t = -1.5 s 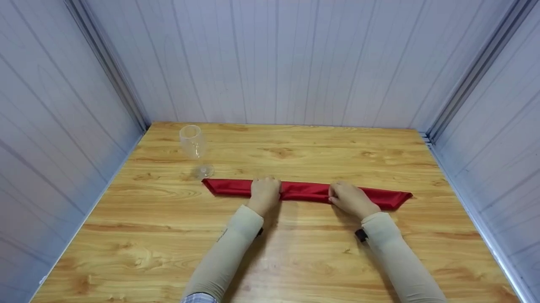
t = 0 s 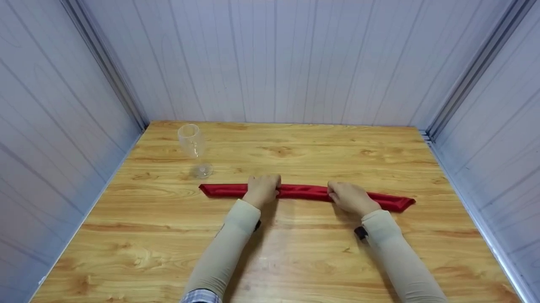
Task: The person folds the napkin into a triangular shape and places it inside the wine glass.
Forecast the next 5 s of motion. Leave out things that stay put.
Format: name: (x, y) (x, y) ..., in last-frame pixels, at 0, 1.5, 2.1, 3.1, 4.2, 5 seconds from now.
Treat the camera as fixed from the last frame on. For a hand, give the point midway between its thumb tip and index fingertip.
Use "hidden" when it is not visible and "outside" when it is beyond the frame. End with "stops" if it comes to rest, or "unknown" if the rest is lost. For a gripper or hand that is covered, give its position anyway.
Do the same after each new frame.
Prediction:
left hand: (276, 190) (275, 191) (277, 188) (286, 192) (296, 193) (299, 184)
right hand: (327, 194) (327, 196) (326, 194) (317, 195) (311, 194) (313, 187)

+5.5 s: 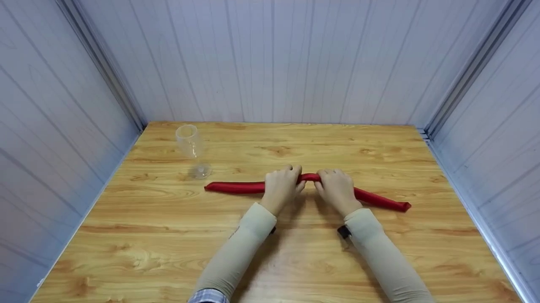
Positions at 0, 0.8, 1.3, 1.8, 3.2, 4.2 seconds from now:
red cloth napkin: (310, 178) (317, 159) (317, 155) (323, 150) (318, 169) (314, 170)
left hand: (297, 176) (308, 161) (309, 157) (311, 157) (322, 156) (316, 147)
right hand: (315, 177) (320, 164) (316, 160) (320, 153) (327, 150) (324, 150)

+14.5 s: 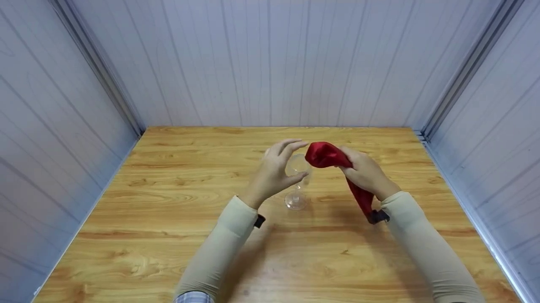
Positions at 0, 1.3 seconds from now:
left hand: (305, 157) (317, 154)

